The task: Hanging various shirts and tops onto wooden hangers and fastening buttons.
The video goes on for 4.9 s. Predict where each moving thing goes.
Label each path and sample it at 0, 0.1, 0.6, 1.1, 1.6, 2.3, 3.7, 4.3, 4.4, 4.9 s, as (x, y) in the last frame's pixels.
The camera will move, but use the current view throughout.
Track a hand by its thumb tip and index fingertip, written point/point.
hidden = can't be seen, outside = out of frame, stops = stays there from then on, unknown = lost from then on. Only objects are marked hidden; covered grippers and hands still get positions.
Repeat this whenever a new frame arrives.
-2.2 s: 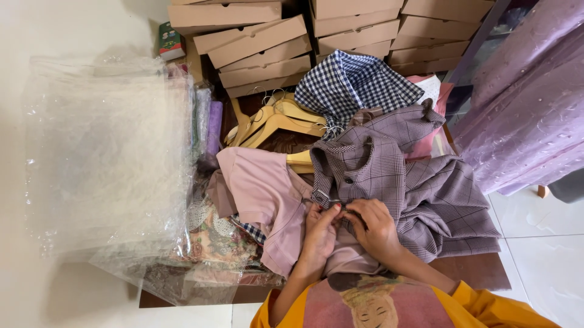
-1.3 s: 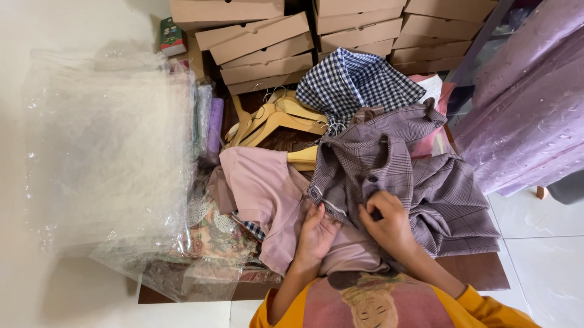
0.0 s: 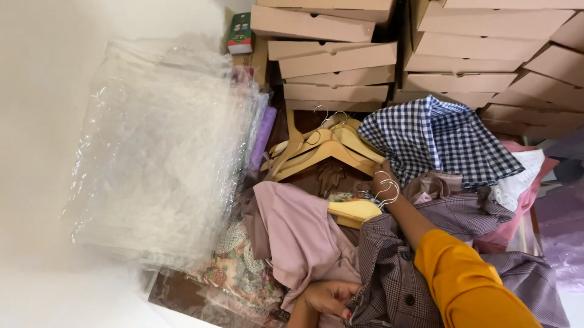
purple-brown plaid buttoned top: (411, 269) (408, 269) (419, 269) (423, 277) (450, 304) (450, 311) outside outside outside outside
wooden hanger: (330, 149) (332, 150) (336, 157) outside (566, 263) (482, 308) outside outside outside outside
left hand: (348, 315)/(368, 305) (348, 314)/(371, 302) (346, 309)/(372, 298) (348, 318)/(368, 306) (384, 283)/(368, 255) (382, 270)/(377, 257) outside outside outside outside
right hand: (371, 180)/(375, 164) (376, 175)/(377, 164) (377, 176)/(384, 166) (460, 167)/(471, 162) (500, 321)/(497, 319) outside outside outside outside outside

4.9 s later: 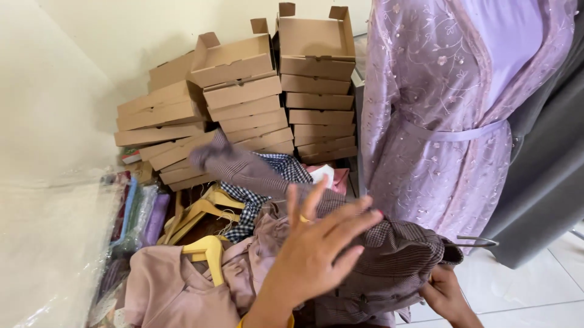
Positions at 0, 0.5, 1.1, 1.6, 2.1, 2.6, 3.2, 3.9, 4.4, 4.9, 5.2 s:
purple-brown plaid buttoned top: (379, 255) (340, 262) (346, 257) (347, 248) (338, 259) (332, 265) (323, 266) (270, 278) outside (267, 317) (271, 319)
wooden hanger: (429, 251) (377, 253) (345, 217) (334, 199) (327, 217) (317, 229) (304, 234) (258, 231) (241, 259) (218, 263) (226, 266)
left hand: (368, 260)/(375, 214) (298, 249)/(301, 229) (280, 245)/(272, 222) (276, 238)/(266, 221) (276, 247)/(266, 228) (271, 253)/(261, 236) (225, 288)/(222, 272) (163, 295)/(155, 307) outside (184, 319)/(178, 315) (248, 288)/(245, 277)
right hand: (417, 279)/(413, 274) (410, 259)/(409, 257) (436, 252)/(427, 232) (456, 252)/(442, 234) (402, 241)/(398, 213) (402, 256)/(399, 246) (395, 254)/(394, 225) (320, 241)/(321, 221) (299, 255)/(299, 231) (259, 263)/(254, 248) (260, 280)/(252, 269)

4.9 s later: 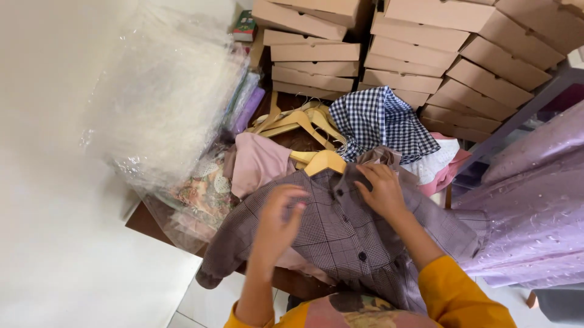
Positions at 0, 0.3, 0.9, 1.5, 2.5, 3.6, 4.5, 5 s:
wooden hanger: (326, 162) (338, 173) stops
left hand: (288, 198)/(286, 191) (332, 199)/(334, 188) (339, 206)/(341, 200) (339, 215)/(338, 207) (339, 213)/(336, 205) (338, 212)/(338, 203) stops
right hand: (355, 182)/(358, 166) (346, 197)/(343, 184) (343, 205)/(341, 197) (342, 202)/(342, 203) (344, 207)/(343, 207) (338, 218)/(338, 209) (343, 215)/(340, 211) (345, 219)/(342, 216)

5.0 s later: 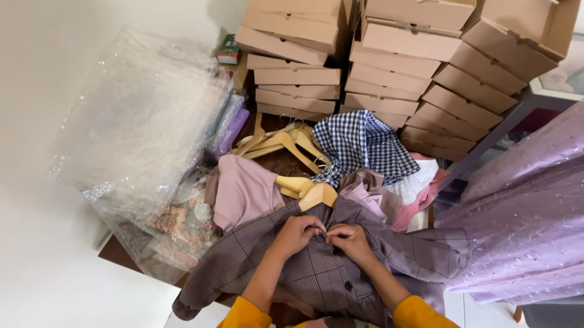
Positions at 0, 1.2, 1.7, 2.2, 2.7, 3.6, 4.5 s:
purple-brown plaid buttoned top: (324, 264) (329, 267) (338, 262) (347, 261) (342, 258) (342, 260) (340, 255)
left hand: (319, 230)/(323, 227) (326, 246)/(324, 212) (325, 248)/(325, 223) (337, 278)/(317, 244) (332, 268)/(319, 238) (338, 263)/(333, 251) (336, 259)/(332, 252)
right hand: (329, 239)/(327, 236) (331, 235)/(329, 236) (362, 257)/(358, 257) (346, 303)/(340, 287) (340, 268)/(342, 262) stops

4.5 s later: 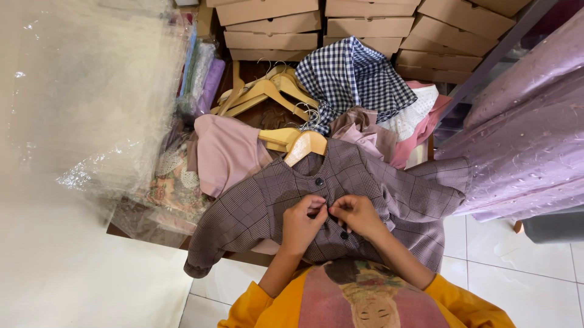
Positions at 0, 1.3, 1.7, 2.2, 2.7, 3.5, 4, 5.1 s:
purple-brown plaid buttoned top: (333, 200) (331, 199) (330, 200) (336, 203) (338, 205) (360, 224) (379, 228) (276, 101)
wooden hanger: (308, 144) (308, 144) (308, 144) (308, 144) (308, 144) (407, 194) (446, 214) (300, 29)
left hand: (326, 206)/(322, 199) (330, 211)/(317, 186) (330, 209)/(321, 193) (326, 209)/(315, 191) (324, 208)/(321, 197) (316, 262)/(323, 245) (320, 169)/(289, 140) (320, 215)/(320, 194)
right hand: (333, 210)/(334, 210) (333, 205)/(332, 205) (339, 203)/(337, 204) (337, 204)/(338, 205) (359, 162)/(358, 158) (429, 206)/(436, 188) (461, 226)/(470, 210) (316, 101)/(318, 63)

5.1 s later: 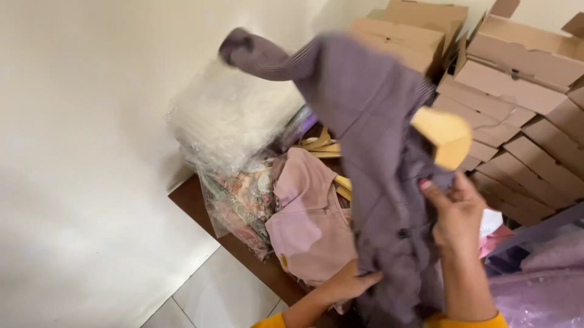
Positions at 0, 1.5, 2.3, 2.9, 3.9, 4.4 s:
purple-brown plaid buttoned top: (383, 173) (288, 230) (288, 232) (294, 239) (272, 242) (266, 242)
wooden hanger: (447, 135) (351, 193) (358, 200) (359, 204) (314, 217) (302, 211)
dusty pink top: (310, 219) (310, 219) (310, 219) (310, 219) (353, 261) (356, 284)
wooden hanger: (343, 183) (343, 183) (343, 183) (343, 183) (321, 195) (311, 190)
left hand: (379, 285)/(382, 267) (338, 263)/(337, 228) (352, 239)/(344, 210) (351, 239)/(348, 228) (332, 238)/(317, 216) (319, 234)/(309, 213)
right hand: (431, 185)/(443, 160) (346, 230)/(360, 216) (352, 259)/(362, 245) (354, 247)/(367, 235) (377, 243)/(391, 226) (372, 280)/(373, 275)

